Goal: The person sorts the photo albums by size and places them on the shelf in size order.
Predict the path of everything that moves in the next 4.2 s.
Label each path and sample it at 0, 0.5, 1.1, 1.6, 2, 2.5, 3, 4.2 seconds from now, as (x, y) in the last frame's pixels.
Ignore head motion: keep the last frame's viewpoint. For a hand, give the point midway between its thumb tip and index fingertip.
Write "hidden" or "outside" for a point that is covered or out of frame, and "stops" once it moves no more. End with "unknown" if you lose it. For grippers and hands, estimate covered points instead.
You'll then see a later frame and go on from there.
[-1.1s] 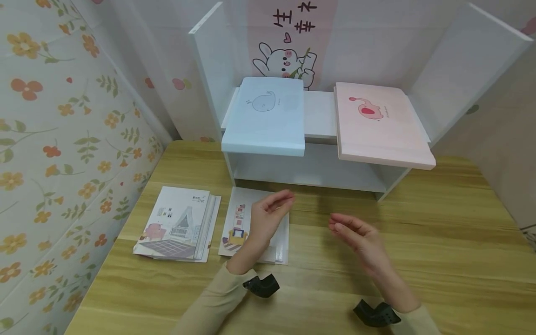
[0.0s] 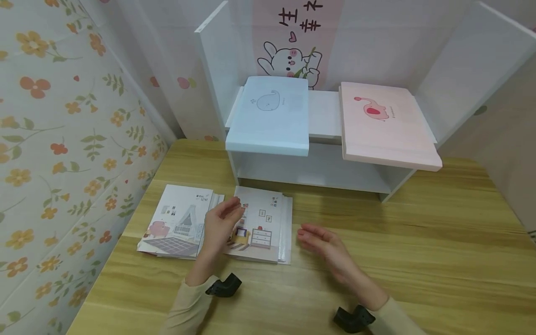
stack of small albums with yellow armchair cover: (259, 224) (259, 224) (259, 224) (258, 224) (258, 224) (258, 226) (262, 227) (279, 226)
left hand: (243, 205) (233, 214) (234, 222) (233, 222) (236, 221) (234, 223) (238, 227) (253, 228)
right hand: (306, 232) (299, 235) (298, 234) (300, 232) (300, 232) (294, 235) (293, 240) (311, 243)

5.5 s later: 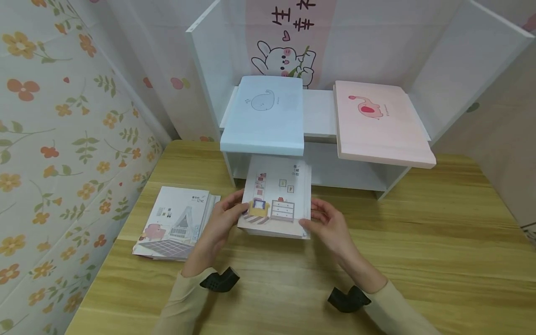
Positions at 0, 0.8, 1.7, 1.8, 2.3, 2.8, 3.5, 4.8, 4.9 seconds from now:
stack of small albums with yellow armchair cover: (276, 195) (270, 181) (268, 177) (267, 177) (267, 174) (268, 171) stops
left hand: (250, 198) (244, 180) (243, 179) (243, 180) (244, 178) (248, 179) (248, 174) (238, 190) (235, 192)
right hand: (308, 211) (299, 191) (292, 195) (292, 196) (290, 194) (291, 189) (292, 183) (285, 205) (282, 207)

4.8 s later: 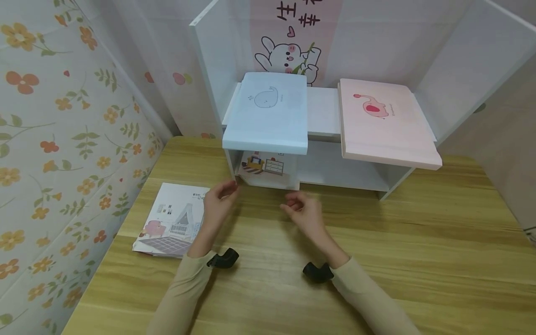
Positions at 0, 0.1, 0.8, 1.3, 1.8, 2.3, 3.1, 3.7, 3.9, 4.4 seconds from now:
left hand: (239, 188) (236, 190) (218, 200) (202, 208) (177, 209) (155, 213) (151, 219) (153, 220) (155, 220) (158, 222)
right hand: (287, 204) (284, 206) (268, 215) (252, 222) (232, 233) (214, 240) (212, 236) (212, 235) (211, 235) (209, 240)

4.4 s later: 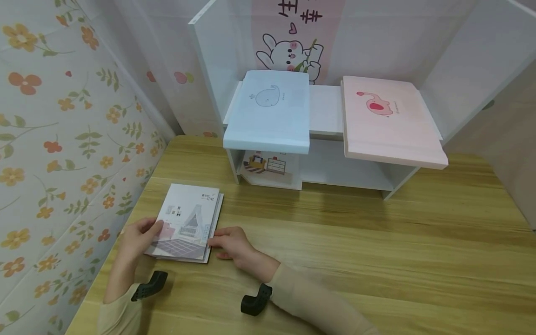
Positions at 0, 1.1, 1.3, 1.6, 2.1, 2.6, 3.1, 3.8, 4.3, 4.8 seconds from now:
stack of small albums with pink armchair and crib cover: (184, 222) (190, 222) (193, 221) (197, 221) (208, 221) (226, 222) (244, 220) (272, 218) (292, 212) (313, 204)
left hand: (161, 222) (169, 230) (170, 230) (172, 231) (182, 235) (199, 235) (216, 235) (246, 231) (265, 223) (286, 213)
right hand: (211, 240) (220, 235) (223, 233) (229, 231) (242, 233) (260, 236) (278, 237) (307, 239) (326, 235) (347, 229)

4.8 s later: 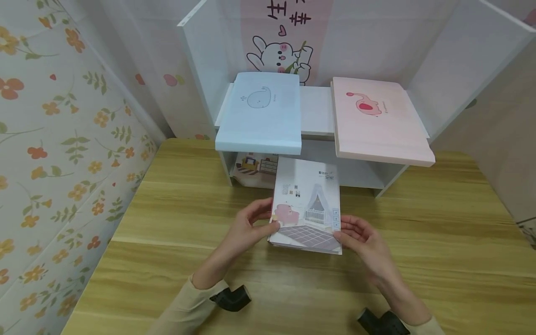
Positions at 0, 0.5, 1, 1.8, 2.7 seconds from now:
stack of small albums with pink armchair and crib cover: (307, 204) (323, 198) (333, 194) (339, 185) hidden
left hand: (280, 213) (297, 206) (309, 202) (316, 196) unknown
right hand: (340, 228) (353, 222) (362, 216) (368, 207) unknown

